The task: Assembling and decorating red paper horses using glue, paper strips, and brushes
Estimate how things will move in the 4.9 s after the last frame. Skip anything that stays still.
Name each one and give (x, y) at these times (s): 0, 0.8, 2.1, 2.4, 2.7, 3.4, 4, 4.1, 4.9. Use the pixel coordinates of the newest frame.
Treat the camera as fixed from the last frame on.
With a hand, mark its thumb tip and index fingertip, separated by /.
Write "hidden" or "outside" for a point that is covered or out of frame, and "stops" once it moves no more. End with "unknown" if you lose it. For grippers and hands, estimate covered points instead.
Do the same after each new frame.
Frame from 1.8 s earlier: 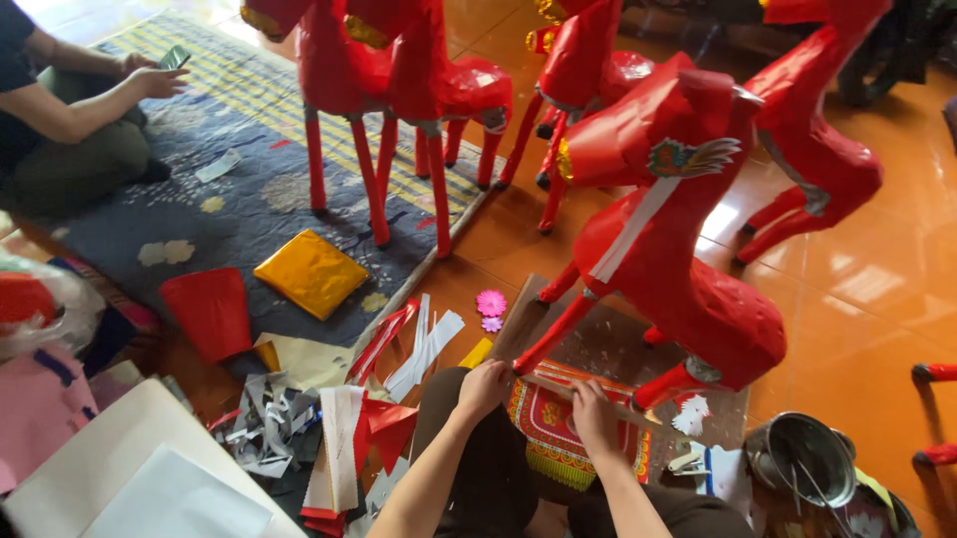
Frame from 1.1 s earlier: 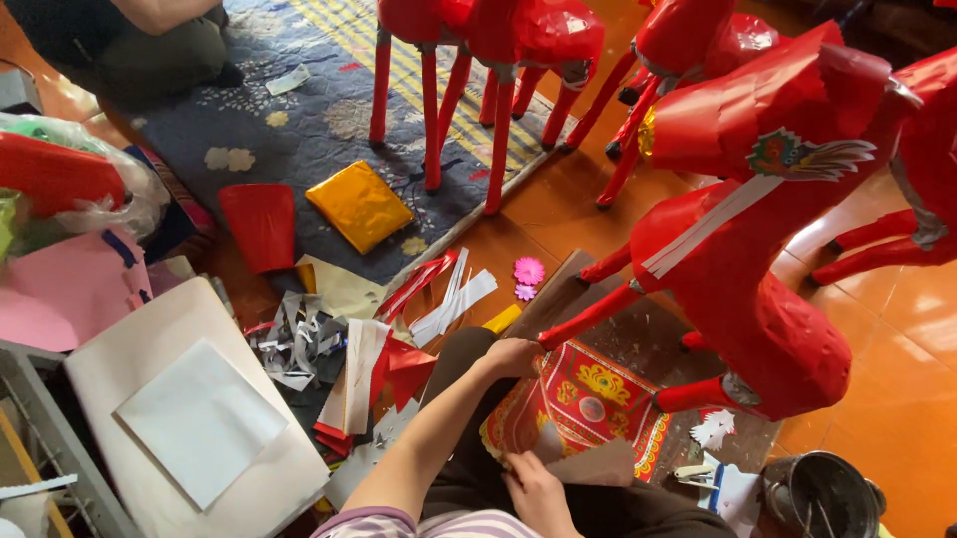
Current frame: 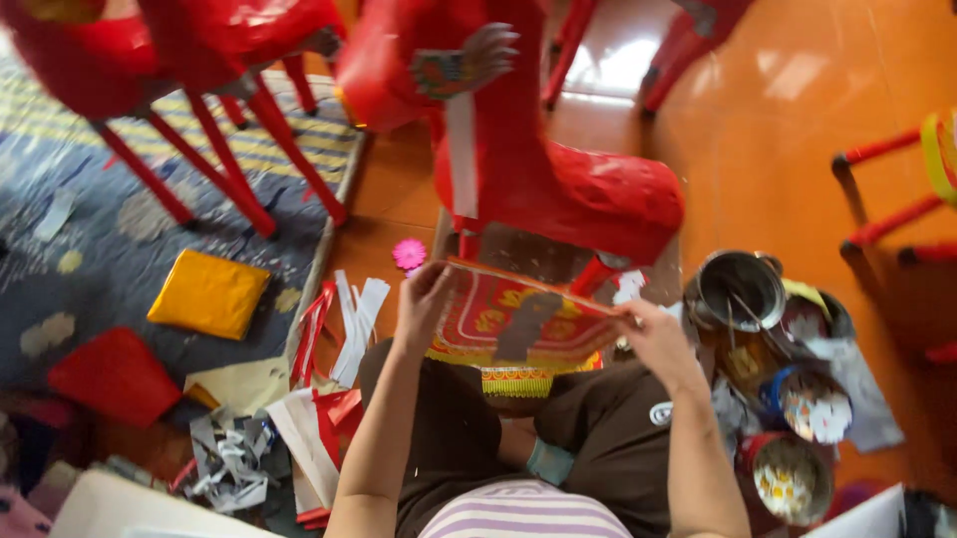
red and gold patterned paper saddle panel with grey patch: (520, 321) (556, 266) (567, 254) (559, 253) (553, 255) (553, 255) (563, 256) stops
left hand: (457, 271)/(461, 269) (488, 220)/(485, 225) (656, 204)/(648, 181) (651, 199)/(628, 166) (650, 199)/(627, 165) (648, 197)/(631, 160) (589, 219)/(596, 189) (518, 226)/(498, 203) (474, 236)/(439, 192)
right hand: (614, 323)/(607, 314) (667, 241)/(674, 242) (672, 230)/(676, 239) (670, 229)/(671, 237) (676, 226)/(679, 232) (676, 219)/(695, 199) (698, 230)/(714, 218) (699, 229)/(712, 219) (502, 218)/(558, 151)

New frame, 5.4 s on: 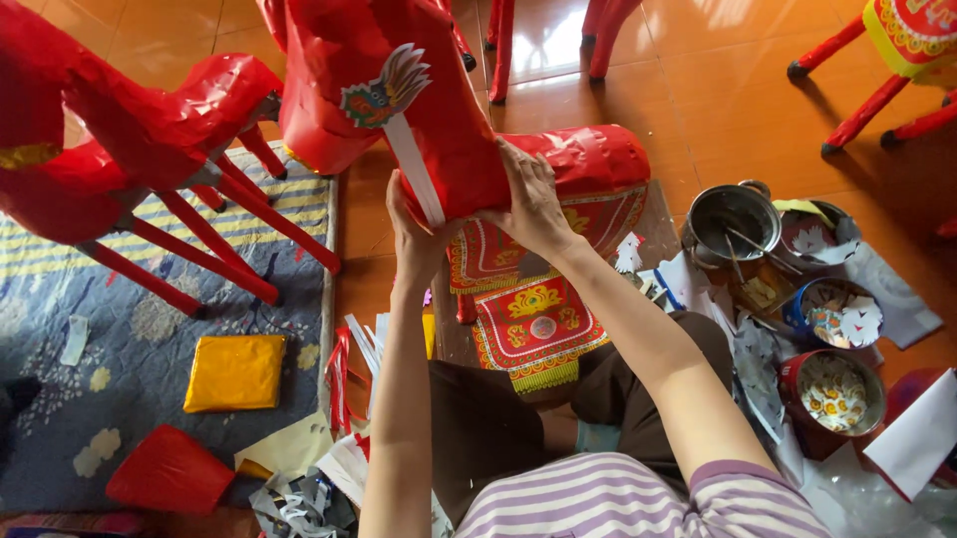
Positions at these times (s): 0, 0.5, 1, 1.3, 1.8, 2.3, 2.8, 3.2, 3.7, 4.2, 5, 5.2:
left hand: (464, 221)/(392, 171) (468, 221)/(392, 164) (448, 227)/(380, 174) (441, 275)/(429, 251) (458, 248)/(452, 245) (455, 238)/(452, 244) (454, 239)/(413, 222) (467, 219)/(390, 165) (468, 225)/(396, 157) (469, 223)/(394, 155) (344, 425)/(336, 424) (342, 434)/(345, 435)
right hand: (473, 213)/(497, 138) (511, 214)/(513, 142) (626, 192)/(630, 170) (648, 243)/(650, 231) (618, 263)/(635, 225) (603, 256)/(629, 218) (613, 217)/(617, 206) (653, 200)/(653, 189) (587, 216)/(573, 197) (552, 274)/(543, 268) (482, 464)/(495, 470) (456, 475)/(465, 482)

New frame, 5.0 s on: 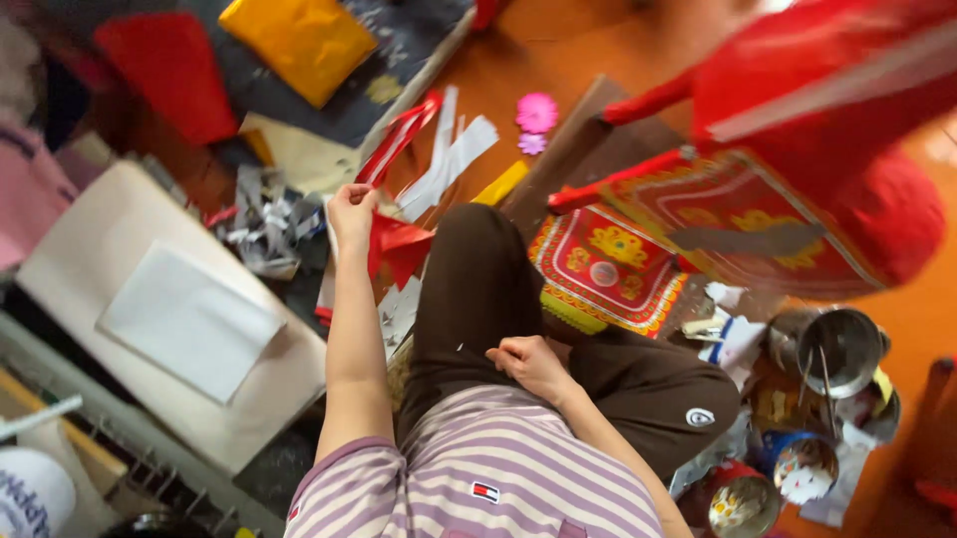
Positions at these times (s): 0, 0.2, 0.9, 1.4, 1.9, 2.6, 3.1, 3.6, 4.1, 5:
stack of folded yellow paper strips: (501, 184) (501, 184) (501, 184) (501, 184) (501, 184) (501, 184) (507, 178) (544, 166) (640, 258) (623, 276)
bunch of white paper strips: (446, 161) (446, 161) (448, 146) (466, 143) (458, 150) (455, 152) (450, 160) stops
left hand: (377, 194)/(371, 187) (368, 198)/(370, 202) (455, 160)/(454, 150) (461, 135)/(462, 115) (440, 132)/(447, 120) (493, 185)/(489, 184) (494, 198)/(491, 191) (550, 215)/(551, 200) (613, 294)/(613, 285) (625, 303)/(640, 260)
right hand: (490, 354)/(497, 368) (458, 339)/(461, 351) (461, 323)/(468, 341) (465, 316)/(480, 338) (468, 318)/(473, 335) (464, 318)/(473, 337) (469, 312)/(484, 333) (555, 267)/(555, 258) (655, 281)/(683, 263) (637, 278)/(655, 274)

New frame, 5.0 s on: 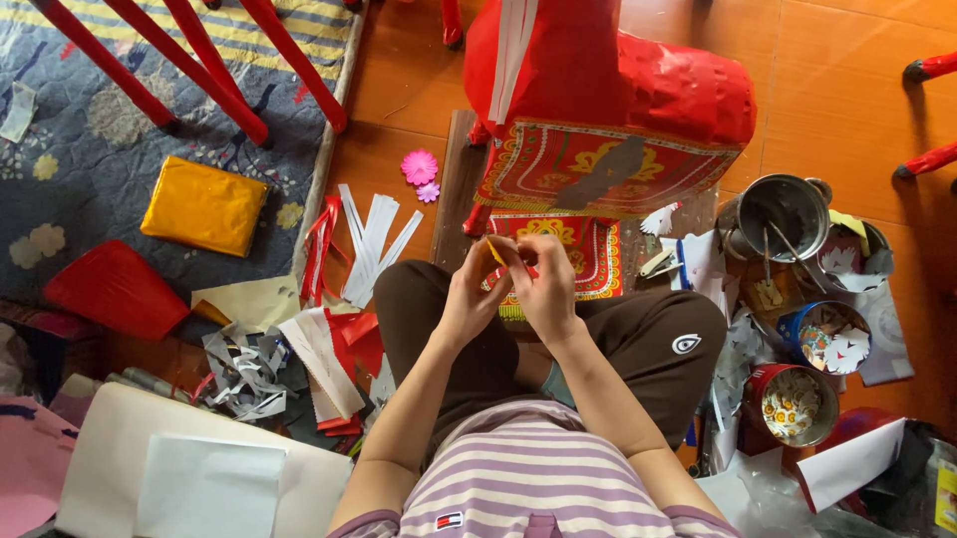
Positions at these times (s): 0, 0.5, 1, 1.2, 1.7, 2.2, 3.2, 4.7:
yellow serrated paper strip with white backing: hidden hidden (505, 270) (489, 270) (567, 304) (563, 252) (539, 269) (544, 268)
stack of folded yellow paper strips: (498, 254) (504, 252) (499, 304) (455, 289) (309, 332) (346, 371) stops
thin glue brush: (767, 257) (767, 257) (767, 257) (767, 257) (767, 257) (767, 257) (734, 278) (601, 270)
left hand: (514, 274)/(504, 234) (516, 272)/(502, 232) (480, 272)/(486, 266) (404, 261)/(406, 256) (340, 339)/(315, 313) (564, 286)/(556, 274) (506, 266)/(504, 260) (567, 221)/(538, 203)
right hand: (508, 249)/(513, 238) (500, 256)/(498, 257) (482, 273)/(482, 270) (502, 275)/(505, 265) (580, 262)/(592, 258) (570, 246)/(576, 249) (733, 272)/(728, 269) (608, 300)/(603, 294)

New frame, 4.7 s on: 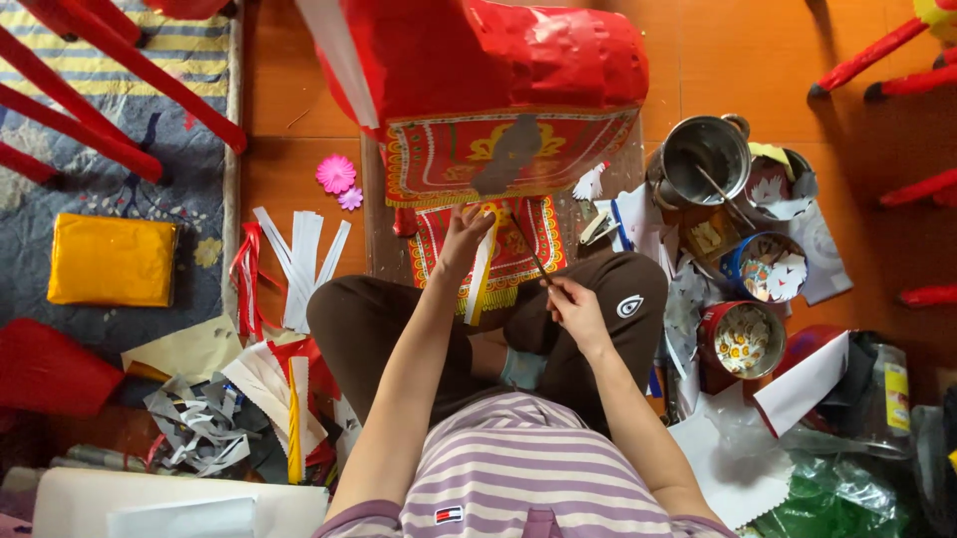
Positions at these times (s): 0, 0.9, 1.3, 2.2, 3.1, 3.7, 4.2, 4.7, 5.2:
yellow serrated paper strip with white backing: (481, 266) (483, 265) (500, 262) (484, 248) (481, 248) (473, 245) stops
thin glue brush: (535, 260) (541, 264) (536, 273) (503, 257) (492, 215) (499, 289) (522, 301) (473, 238) (466, 208)
left hand: (493, 217)/(464, 200) (469, 250)/(460, 250) (499, 278)/(479, 276) (490, 267)/(465, 249) (487, 268)/(480, 267) (484, 274)/(473, 263) (492, 270)/(481, 264) (482, 255)/(480, 260) (487, 260)/(487, 268)
right hand: (549, 288)/(543, 282) (560, 310)/(551, 303) (559, 312)/(550, 307) (531, 292)/(516, 271) (508, 246)/(504, 234) (533, 335)/(515, 313) (549, 337)/(536, 318) (499, 275)/(490, 258) (477, 221)/(478, 225)

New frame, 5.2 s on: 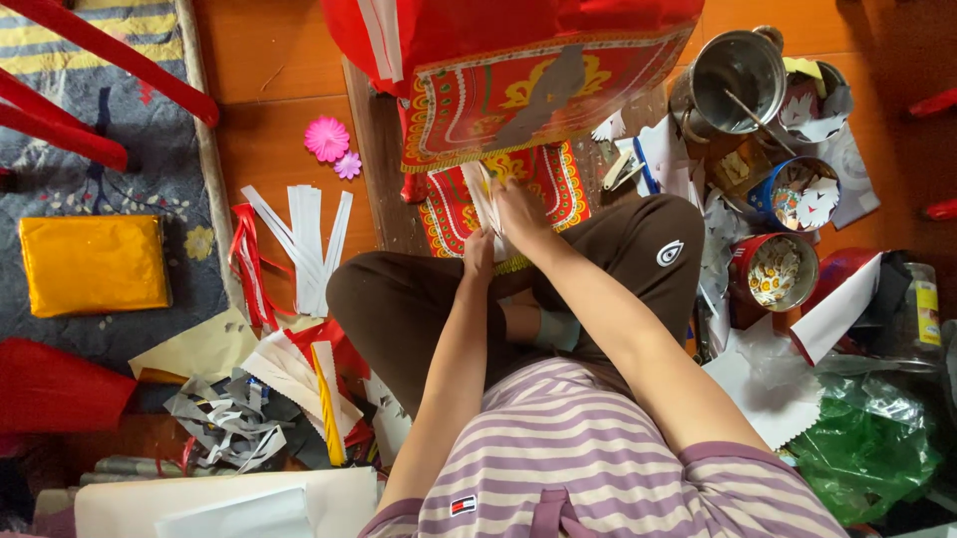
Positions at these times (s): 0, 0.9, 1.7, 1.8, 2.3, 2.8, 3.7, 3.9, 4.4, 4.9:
yellow serrated paper strip with white backing: (484, 206) (483, 211) (477, 207) (475, 209) (483, 217) (505, 240) (523, 123) (519, 129) (537, 116) (544, 97)
thin glue brush: (493, 179) (516, 242) (553, 270) (579, 254) (681, 166) (782, 185) hidden hidden hidden hidden
left hand: (499, 225)/(499, 232) (490, 218)/(492, 219) (481, 222)/(493, 225) (480, 223)/(489, 225) (485, 245)/(492, 249) (501, 267)/(475, 217) (316, 195)/(288, 163) (287, 194)/(255, 166) (384, 246)/(317, 158) (333, 190)/(268, 139)
right hand: (496, 188)/(496, 191) (547, 284)/(527, 262) (578, 308)/(562, 289) (604, 294)/(589, 276) (628, 195)/(654, 158) (526, 249)/(520, 245) (725, 47)/(739, 29) (729, 35)/(753, 10) outside outside

